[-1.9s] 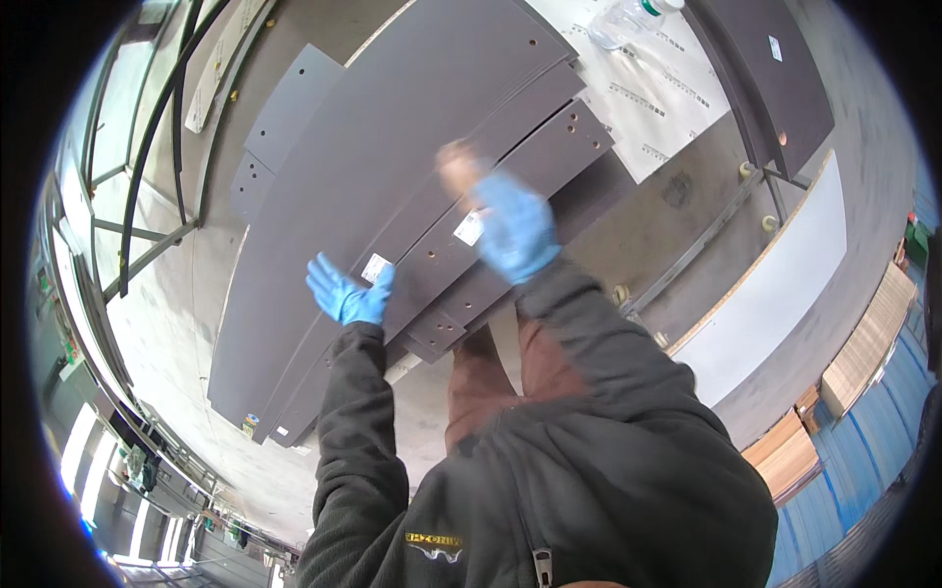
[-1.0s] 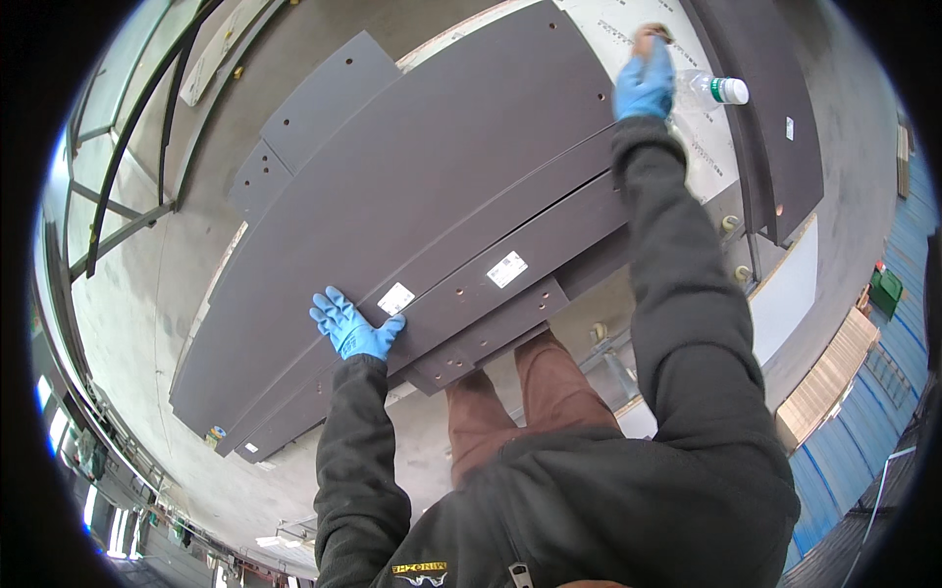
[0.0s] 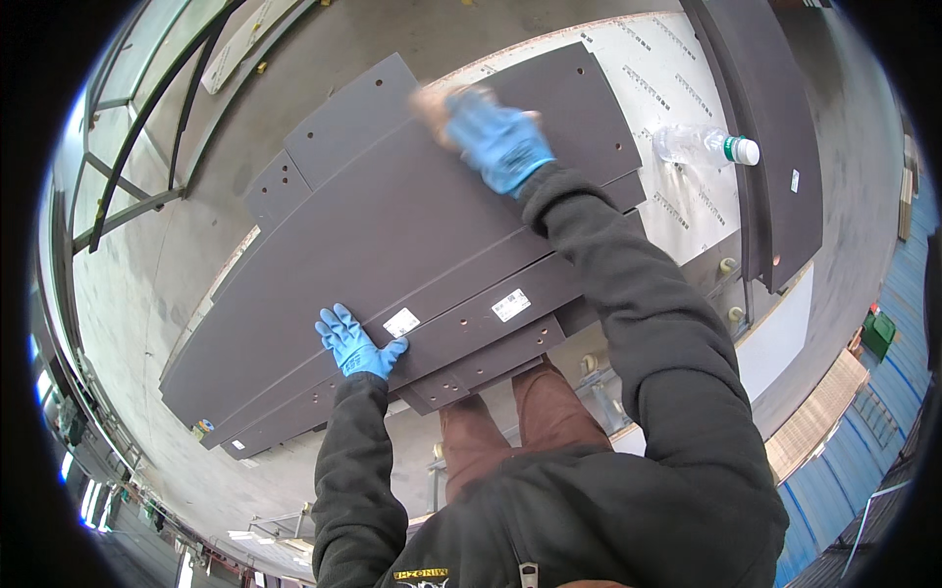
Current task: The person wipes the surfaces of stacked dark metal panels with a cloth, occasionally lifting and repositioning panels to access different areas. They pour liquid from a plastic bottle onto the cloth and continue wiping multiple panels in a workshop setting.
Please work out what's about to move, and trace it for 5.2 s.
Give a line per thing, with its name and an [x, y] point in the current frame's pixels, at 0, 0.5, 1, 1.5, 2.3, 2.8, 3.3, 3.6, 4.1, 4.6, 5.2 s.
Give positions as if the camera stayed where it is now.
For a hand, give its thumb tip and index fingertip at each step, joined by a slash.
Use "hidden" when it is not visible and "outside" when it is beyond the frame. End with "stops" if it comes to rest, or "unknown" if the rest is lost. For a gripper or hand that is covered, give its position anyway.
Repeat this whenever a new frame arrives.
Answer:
beige wiping cloth: [446, 112] [637, 75] [601, 88] [461, 122] [322, 249] [245, 330] [525, 141] [593, 131] [231, 359] [221, 282] [289, 226]
left hand: [402, 343]/[334, 304] [410, 341]/[340, 303] [415, 336]/[344, 299] [336, 357]/[296, 339] unknown
right hand: [482, 139]/[450, 110] [634, 100]/[644, 79] [571, 117]/[586, 92] [438, 144]/[448, 120] [348, 283]/[330, 266] [265, 365]/[248, 349] [518, 184]/[525, 154] [569, 145]/[593, 118] [252, 389]/[237, 377] [236, 312]/[223, 291] [296, 259]/[294, 228]

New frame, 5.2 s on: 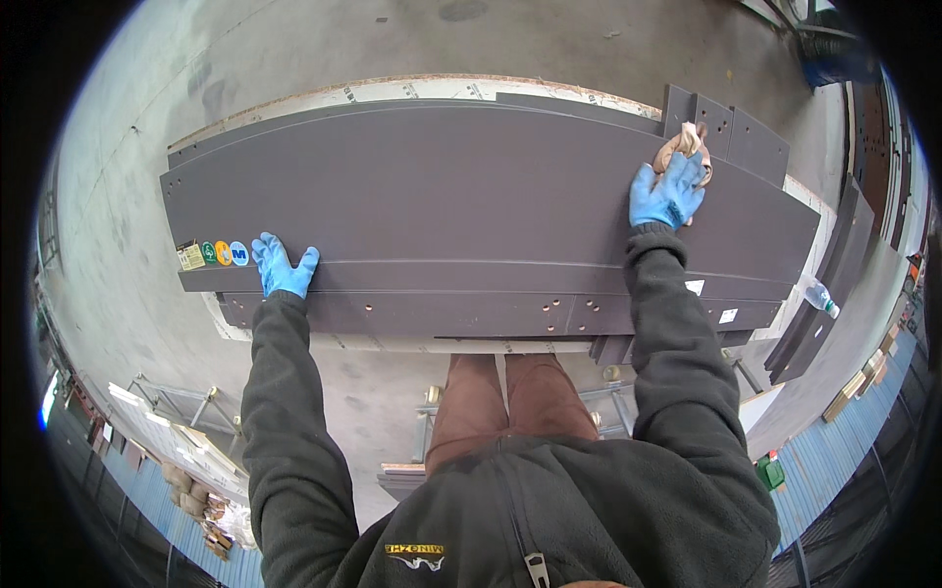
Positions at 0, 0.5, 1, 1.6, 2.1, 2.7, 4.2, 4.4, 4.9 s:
beige wiping cloth: [684, 150] [636, 117] [624, 113] [585, 102] [479, 107] [321, 110] [218, 124] [212, 127] [203, 140]
left hand: [312, 252]/[263, 233] [311, 251]/[262, 232] [314, 251]/[264, 233] [315, 250]/[264, 232] [322, 250]/[269, 229] [329, 270]/[289, 235] [240, 284]/[213, 269] unknown
right hand: [647, 169]/[679, 152] [590, 145]/[635, 100] [584, 139]/[621, 94] [561, 124]/[588, 84] [456, 168]/[478, 133] [322, 150]/[324, 120] [218, 152]/[227, 110] [213, 154]/[221, 111] [215, 164]/[205, 135]

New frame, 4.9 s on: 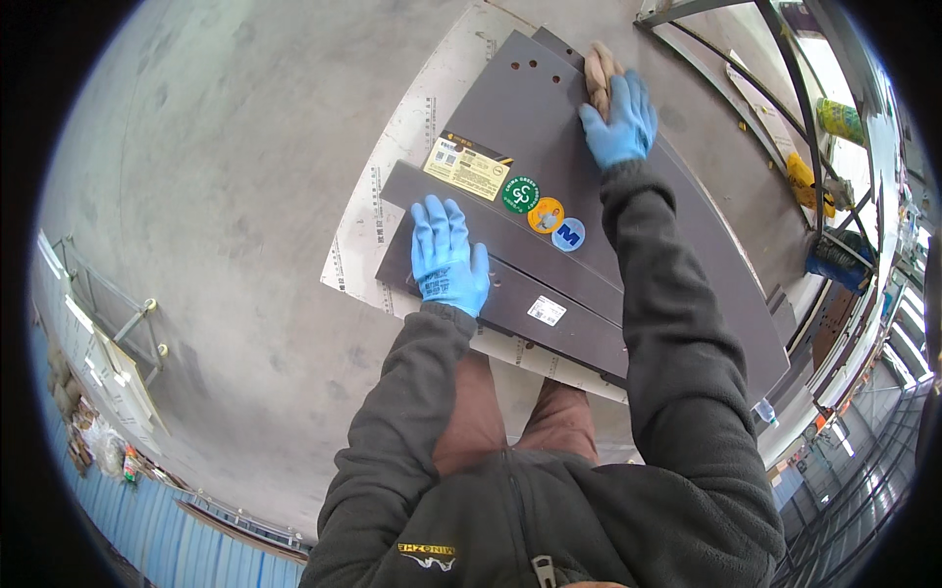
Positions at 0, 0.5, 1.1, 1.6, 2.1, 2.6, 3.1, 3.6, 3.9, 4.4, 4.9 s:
beige wiping cloth: [601, 78] [458, 110] [553, 63] [618, 131] [533, 173] [695, 286] [672, 311] [572, 218] [578, 229] [701, 315] [707, 328]
left hand: [480, 247]/[448, 200] [477, 247]/[446, 199] [473, 244]/[444, 197] [477, 243]/[447, 196] [456, 240]/[429, 192] [437, 230]/[409, 184] unknown
right hand: [583, 108]/[610, 78] [471, 145]/[463, 121] [544, 107]/[556, 75] [599, 178]/[616, 148] [529, 226]/[535, 190] [662, 308]/[676, 293] [667, 339]/[672, 328] [574, 260]/[573, 231] [585, 267]/[583, 244] [674, 332]/[705, 312] [651, 306]/[696, 280]

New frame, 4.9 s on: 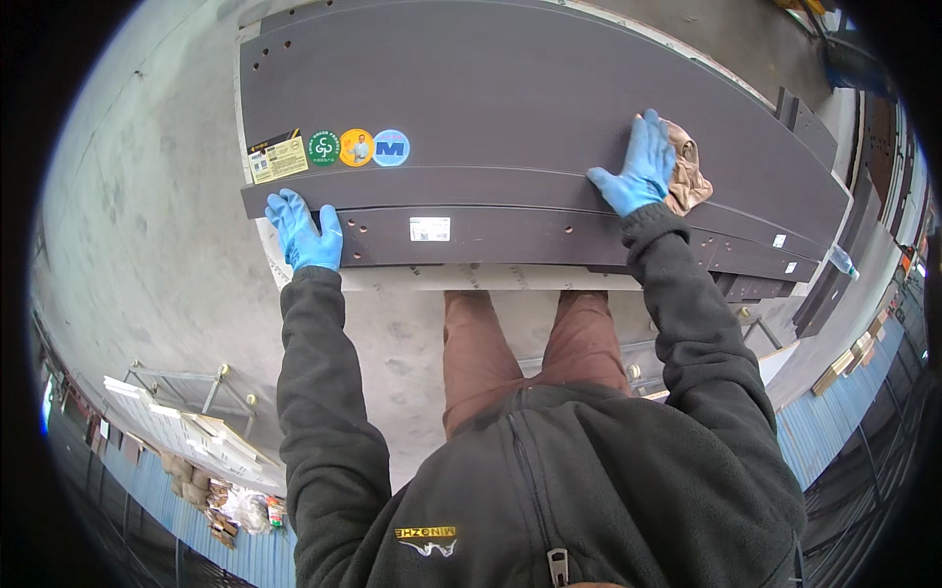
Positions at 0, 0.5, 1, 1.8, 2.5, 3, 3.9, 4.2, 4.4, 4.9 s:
beige wiping cloth: [681, 166] [662, 145] [326, 121] [693, 142] [783, 184] [654, 124] [486, 116] [591, 130] [643, 143] [424, 110]
right hand: [588, 166]/[634, 111] [642, 170]/[672, 134] [340, 147]/[323, 110] [675, 158]/[700, 135] [766, 183]/[786, 183] [647, 150]/[672, 122] [501, 141]/[491, 111] [591, 163]/[594, 127] [639, 174]/[645, 145] [438, 137]/[416, 113]

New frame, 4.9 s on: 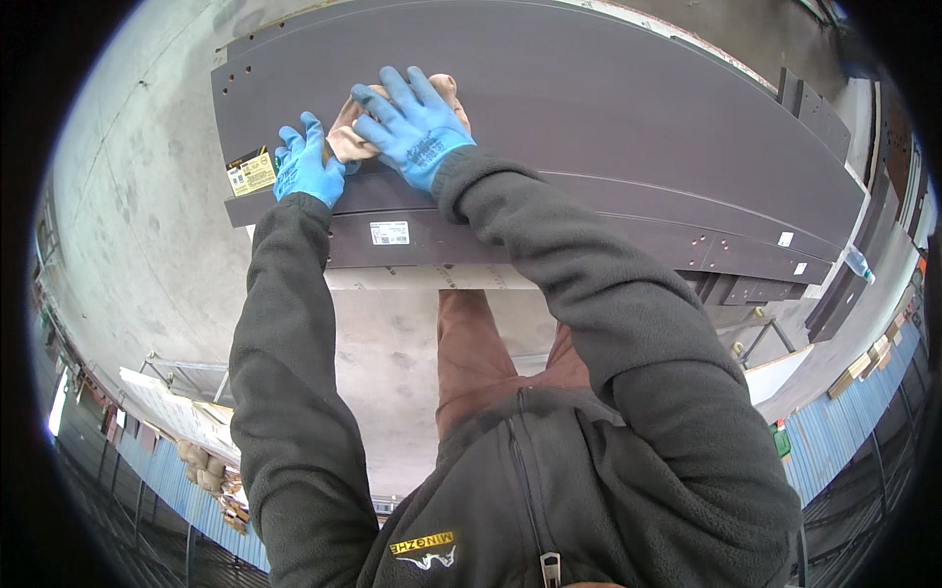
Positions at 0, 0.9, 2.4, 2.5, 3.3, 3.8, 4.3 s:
beige wiping cloth: [375, 118] [586, 125] [573, 120] [572, 120] [558, 112] [395, 134] [721, 173]
right hand: [392, 142]/[368, 121] [549, 158]/[583, 95] [549, 157]/[579, 93] [548, 156]/[575, 93] [541, 146]/[552, 97] [369, 168]/[348, 143] [707, 185]/[719, 167]

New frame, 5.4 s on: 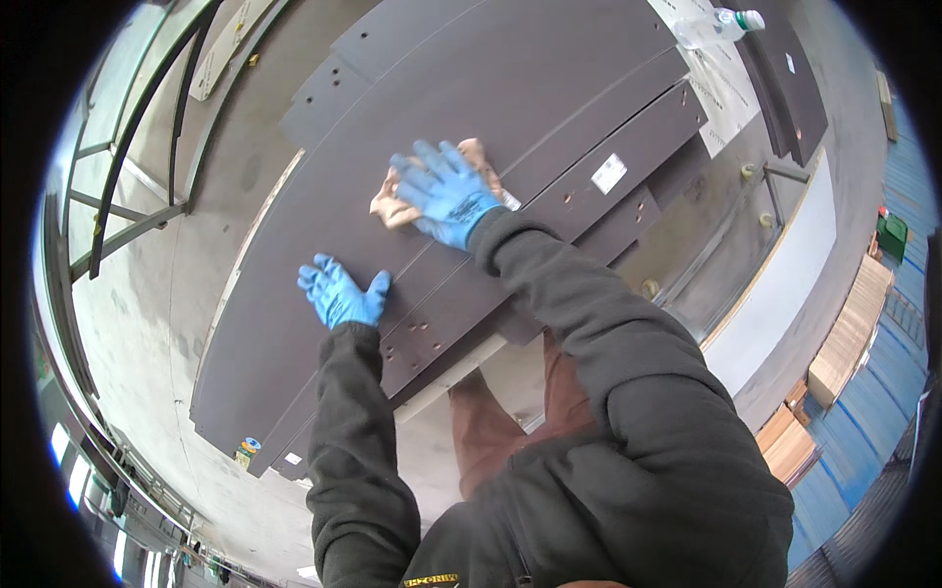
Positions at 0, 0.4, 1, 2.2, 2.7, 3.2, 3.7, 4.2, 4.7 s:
beige wiping cloth: [419, 188] [634, 28] [655, 58] [597, 62] [599, 63] [595, 61] [607, 68] [605, 65] [593, 51]
left hand: [379, 280]/[316, 257] [368, 298]/[307, 273] [366, 301]/[305, 277] unknown
right hand: [417, 210]/[399, 179] [627, 42]/[636, 18] [666, 71]/[668, 45] [589, 95]/[612, 64] [585, 96]/[608, 63] [588, 93]/[612, 62] [605, 86]/[619, 71] [601, 87]/[623, 72] [589, 68]/[599, 42]

